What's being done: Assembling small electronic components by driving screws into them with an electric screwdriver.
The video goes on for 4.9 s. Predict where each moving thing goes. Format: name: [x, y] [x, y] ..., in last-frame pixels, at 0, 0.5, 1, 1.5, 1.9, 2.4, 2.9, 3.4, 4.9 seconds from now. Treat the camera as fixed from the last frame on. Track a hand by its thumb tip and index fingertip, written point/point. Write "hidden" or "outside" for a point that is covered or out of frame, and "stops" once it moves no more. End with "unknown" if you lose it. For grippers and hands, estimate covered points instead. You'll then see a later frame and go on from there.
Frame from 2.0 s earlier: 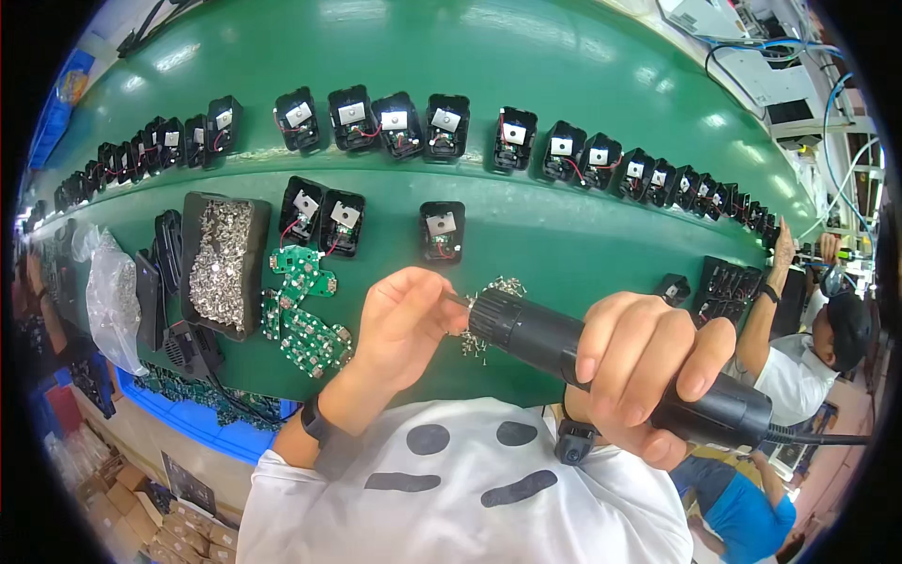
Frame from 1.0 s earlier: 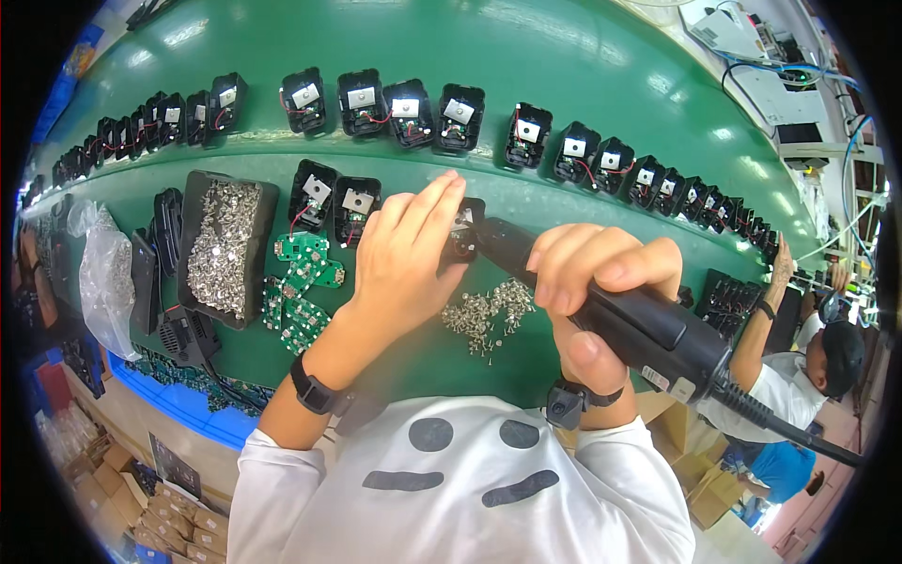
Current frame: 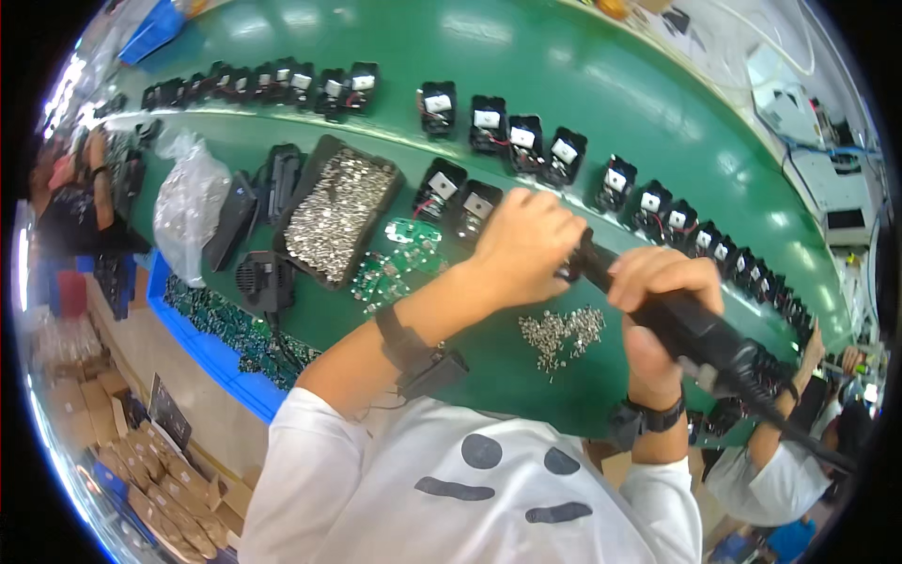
black electric screwdriver: [662, 313] [714, 367] [720, 364] [726, 358] [738, 367] [744, 360] [743, 350] [746, 357] [676, 179]
black plastic housing with metal plate: [561, 251] [376, 95] [420, 86] stops
left hand: [559, 281]/[581, 226] [373, 126]/[385, 68] [553, 387]/[591, 332] [573, 331]/[587, 325] [586, 319]/[590, 314] [591, 291]/[588, 286] [591, 270]/[589, 282] [579, 263]/[573, 277] [553, 192]/[569, 150]
right hand: [639, 339]/[673, 285] [695, 367]/[716, 335] [690, 362]/[716, 333] [693, 347]/[715, 323] [711, 368]/[736, 338] [749, 415]/[785, 370] [753, 402]/[785, 359] [730, 409]/[774, 363] [659, 179]/[691, 149]

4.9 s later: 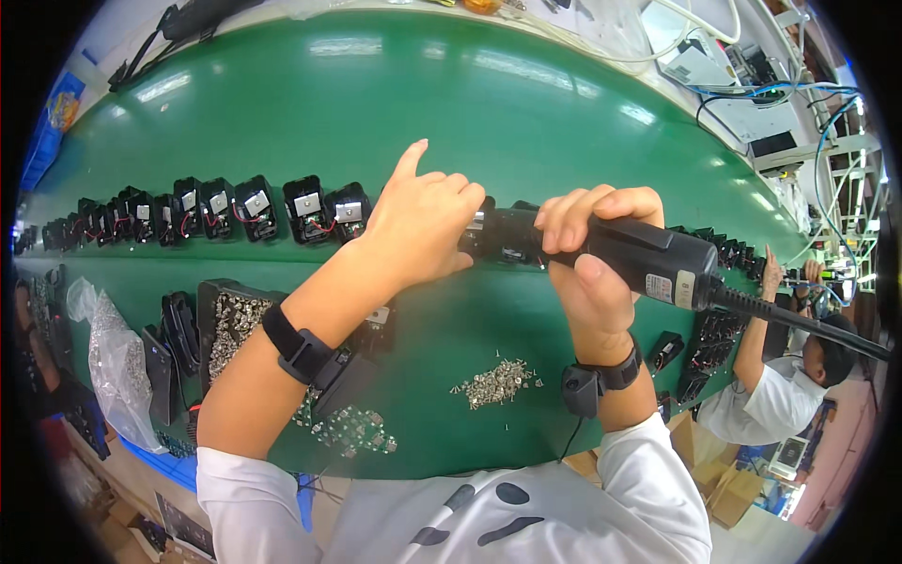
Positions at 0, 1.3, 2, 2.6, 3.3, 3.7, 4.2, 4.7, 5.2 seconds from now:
black electric screwdriver: [599, 251] [684, 404] [696, 417] [694, 328] [632, 220] [582, 242] [689, 411] [691, 431] [689, 425]
left hand: [460, 253]/[466, 204] [479, 330]/[497, 304] [503, 351]/[504, 338] [524, 364]/[519, 336] [492, 250]/[507, 202] [490, 241]/[488, 212] [496, 367]/[520, 324] [496, 379]/[499, 374] [491, 359]/[510, 359]
right hand: [579, 261]/[611, 203] [660, 435]/[700, 377] [704, 468]/[737, 411] [689, 355]/[711, 294] [580, 228]/[599, 178] [527, 252]/[527, 225] [656, 445]/[693, 401] [662, 472]/[689, 442] [683, 481]/[714, 434]

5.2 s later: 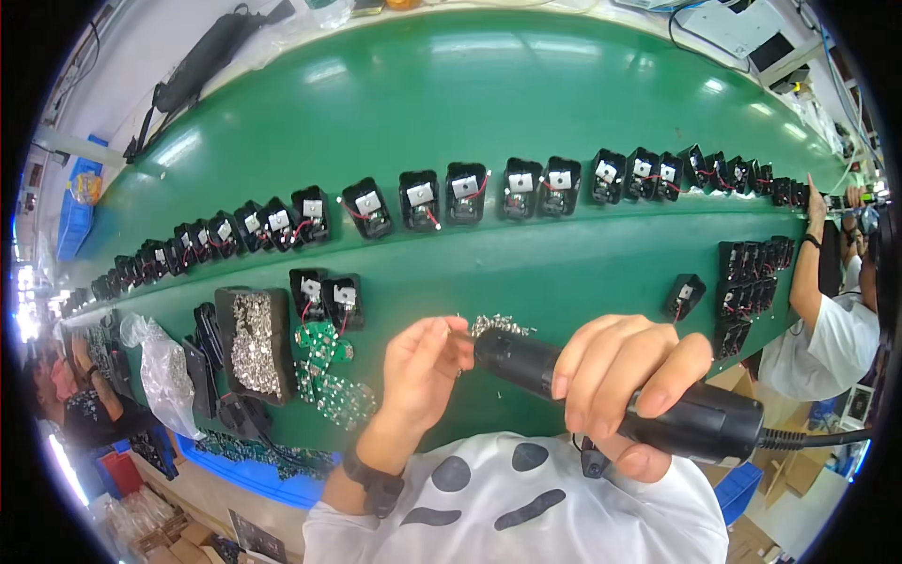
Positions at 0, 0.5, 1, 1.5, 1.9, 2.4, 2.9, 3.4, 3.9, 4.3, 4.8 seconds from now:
black electric screwdriver: [617, 391] [594, 398] [559, 208] [521, 194] [480, 181] [513, 208] [631, 369] [647, 377] [642, 367] [605, 365] [598, 353]
left hand: [438, 320]/[463, 320] [420, 310]/[453, 312] [454, 256]/[437, 199] [458, 216]/[459, 174] [461, 210]/[459, 177] [463, 221]/[454, 164] [425, 374]/[423, 356] [458, 352]/[454, 341] [482, 318]/[492, 328] [465, 301]/[482, 317] [453, 299]/[467, 310]
right hand: [615, 470]/[653, 407] [594, 482]/[634, 428] [526, 224]/[557, 165] [484, 215]/[500, 160] [445, 202]/[438, 159] [497, 236]/[512, 152] [640, 430]/[655, 366] [667, 452]/[697, 378] [700, 436]/[726, 352] [655, 442]/[688, 361] [657, 431]/[692, 345]

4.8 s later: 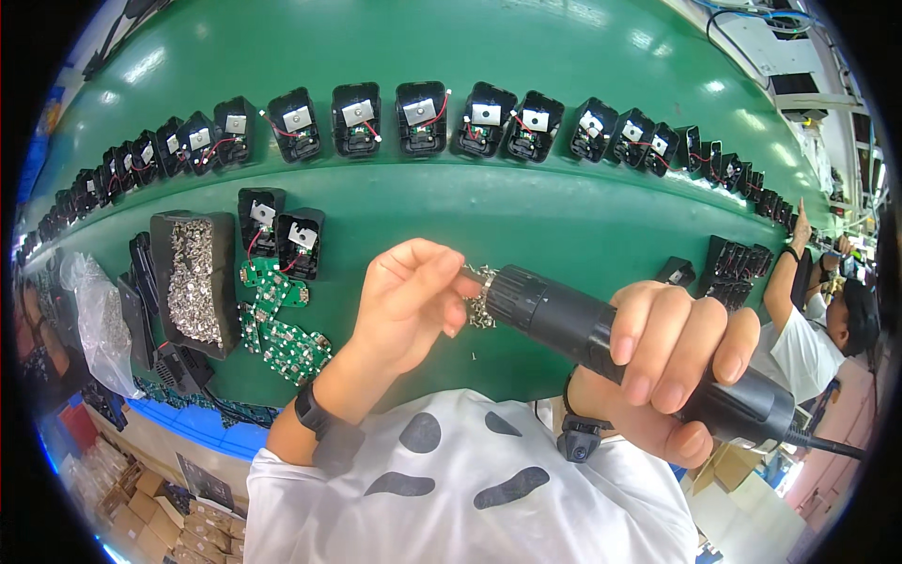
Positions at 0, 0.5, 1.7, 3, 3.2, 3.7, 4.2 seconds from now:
black electric screwdriver: [638, 352] [626, 340] [583, 91] [677, 392] [679, 388] [680, 375] [713, 286]
left hand: [436, 245]/[451, 261] [434, 242]/[454, 265] [460, 150]/[478, 98] [435, 266]/[436, 260] [456, 268]/[448, 262] [447, 255]/[470, 264] [488, 229]/[499, 240]
right hand: [694, 450]/[742, 365] [678, 446]/[727, 360] [527, 117]/[526, 41] [683, 476]/[744, 432] [687, 481]/[750, 430] [707, 470]/[764, 398] [729, 367]/[782, 280]

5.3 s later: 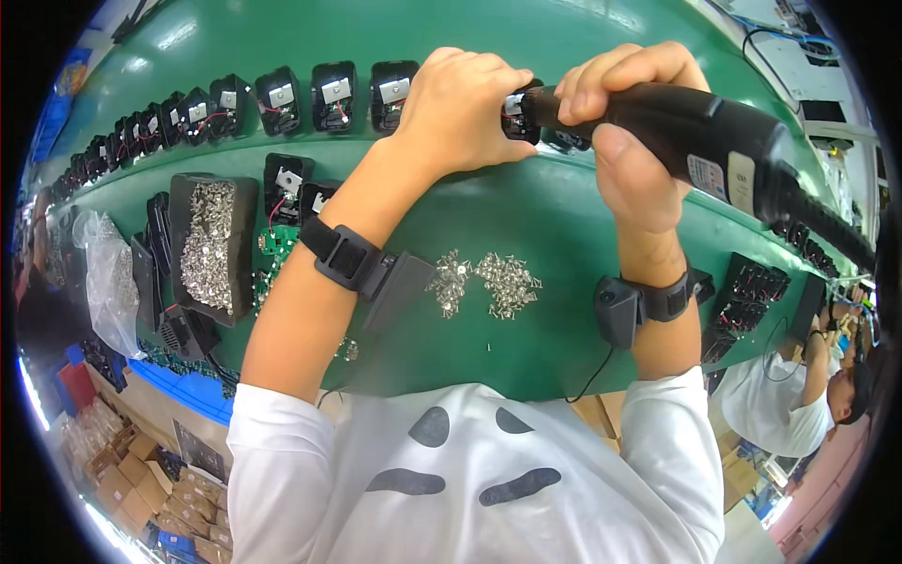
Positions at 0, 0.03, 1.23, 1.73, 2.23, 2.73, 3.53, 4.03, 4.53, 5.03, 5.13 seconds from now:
black electric screwdriver: [662, 134] [665, 135] [697, 384] [722, 391] [720, 365] [778, 209] [720, 128] [719, 128] [719, 120] [707, 116] [703, 114]
left hand: [521, 139]/[528, 81] [521, 139]/[526, 80] [507, 285]/[511, 274] [506, 255]/[516, 243] [497, 241]/[516, 244] [547, 228]/[548, 185] [548, 148]/[574, 90] [546, 149]/[564, 87] [542, 150]/[562, 85] [535, 143]/[553, 82] [535, 143]/[554, 83]
right hand: [605, 135]/[619, 74] [602, 129]/[621, 73] [655, 415]/[700, 360] [713, 473]/[770, 410] [733, 457]/[783, 389] [776, 238]/[805, 177] [668, 105]/[706, 67] [701, 122]/[721, 77] [699, 120]/[719, 80] [686, 112]/[710, 72] [674, 113]/[700, 73]

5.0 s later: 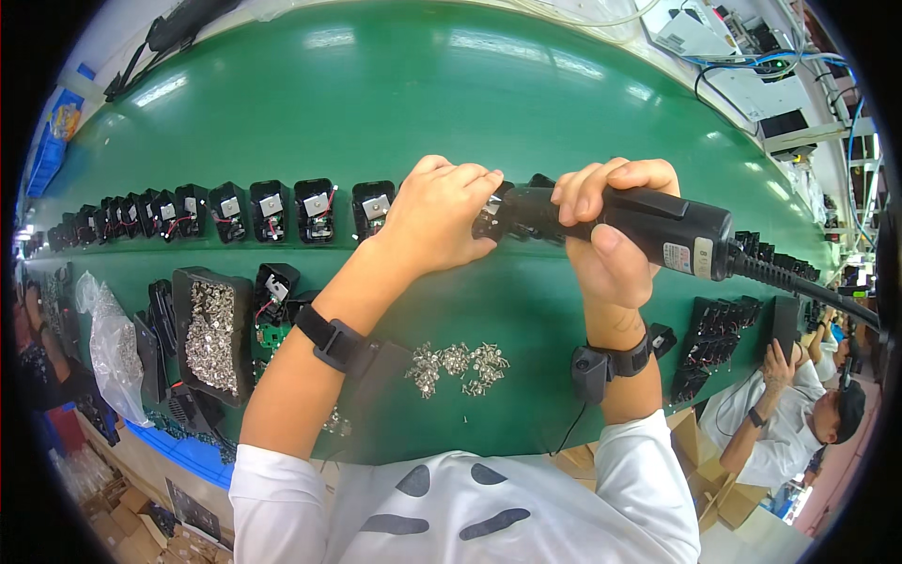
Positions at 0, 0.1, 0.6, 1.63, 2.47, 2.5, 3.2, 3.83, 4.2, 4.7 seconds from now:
black electric screwdriver: [617, 226] [613, 225] [591, 251] [618, 461] [630, 464] [628, 466] [687, 268] [633, 218] [595, 228] [649, 307]
left hand: [484, 235]/[497, 177] [483, 235]/[497, 178] [480, 234]/[494, 179] [440, 363]/[438, 359] [440, 353]/[448, 346] [442, 354]/[453, 349] [508, 323]/[505, 286] [498, 232]/[521, 181] [503, 227]/[514, 195] [490, 233]/[506, 167]
right hand: [594, 230]/[625, 177] [583, 232]/[615, 181] [548, 246]/[568, 215] [582, 492]/[620, 461] [613, 522]/[659, 480] [613, 522]/[660, 480] [657, 258]/[696, 218] [590, 203]/[626, 164] [529, 225]/[554, 199] [591, 306]/[624, 266]

